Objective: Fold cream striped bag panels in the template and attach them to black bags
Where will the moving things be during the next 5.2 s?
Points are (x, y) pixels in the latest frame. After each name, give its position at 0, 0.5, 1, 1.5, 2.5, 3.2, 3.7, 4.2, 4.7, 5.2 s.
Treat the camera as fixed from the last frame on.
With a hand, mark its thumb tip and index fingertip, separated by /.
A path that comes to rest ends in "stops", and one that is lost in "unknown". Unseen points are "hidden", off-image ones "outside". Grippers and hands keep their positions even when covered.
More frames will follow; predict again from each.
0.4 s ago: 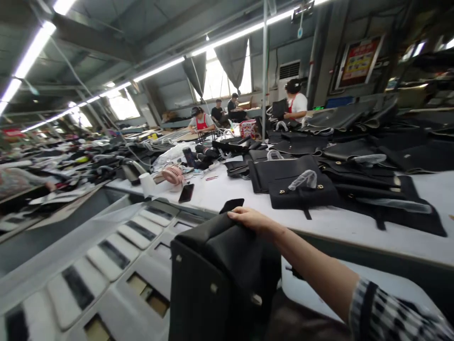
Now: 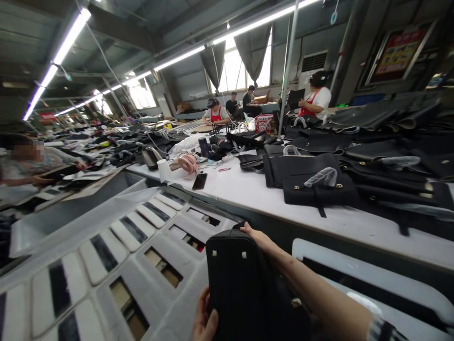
black base panel with metal studs: (233, 292) (248, 292) (260, 298) (275, 300) (260, 302) (246, 301) (264, 304) (260, 319) (249, 312) (251, 298)
black leather bag: (273, 294) (261, 304) (267, 304) (278, 305) (266, 292) (239, 263) (275, 307) (274, 299) (255, 295) (261, 275)
left hand: (212, 304)/(212, 289) (230, 280)/(228, 271) (240, 267)/(238, 268) (242, 265)/(245, 271) (263, 254)/(265, 249) (196, 253)/(193, 251) unknown
right hand: (241, 224)/(238, 234) (263, 270)/(264, 260) (271, 253)/(272, 255) (286, 261)/(288, 263) (280, 273)/(280, 287) (309, 319)/(297, 291) (293, 261)/(288, 251) (272, 263)/(269, 253) (270, 278)/(269, 276) (263, 255)/(265, 260)

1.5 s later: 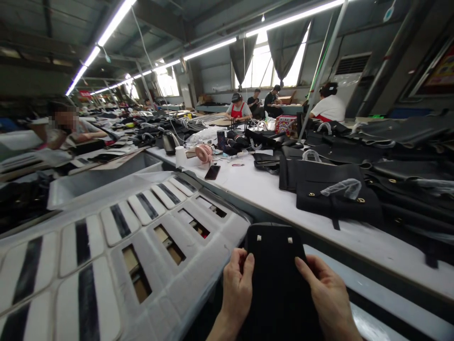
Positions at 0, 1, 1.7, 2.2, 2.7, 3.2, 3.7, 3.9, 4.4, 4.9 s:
black base panel with metal studs: (278, 294) (265, 290) (249, 287) (267, 293) (265, 304) (251, 297) (254, 285) (261, 289) (263, 297) (253, 294)
black leather bag: (280, 298) (272, 282) (247, 251) (278, 299) (280, 290) (259, 284) (267, 267) (274, 272) (266, 286) (267, 287)
left hand: (249, 254)/(250, 261) (274, 246)/(276, 242) (210, 232)/(205, 231) unknown
right hand: (295, 260)/(296, 263) (289, 268)/(286, 282) (311, 320)/(300, 292) (303, 261)/(298, 251) (283, 257)/(280, 248) (276, 272)/(273, 271) (272, 249)/(273, 254) (278, 249)/(278, 254) (277, 249)/(277, 238) (270, 248)/(268, 256)

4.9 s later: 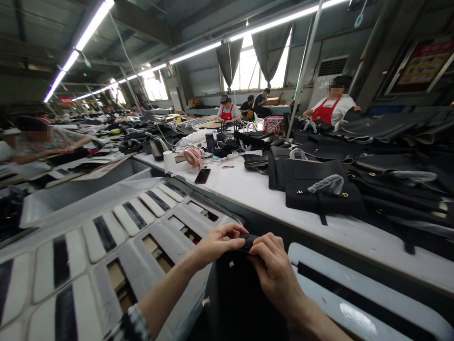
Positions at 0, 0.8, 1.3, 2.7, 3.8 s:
black base panel with metal studs: (238, 303) (256, 312) (270, 332) (264, 305) (256, 295)
black leather bag: (252, 294) (264, 300) (266, 325) (273, 292) (265, 286)
left hand: (244, 240)/(248, 236) (262, 255)/(272, 240) (275, 264)/(291, 251) (235, 220)/(258, 236) (246, 243)/(242, 230)
right hand: (256, 252)/(253, 261) (269, 260)/(261, 263) (290, 331)/(278, 334) (280, 286)/(286, 295) (269, 270)/(274, 266)

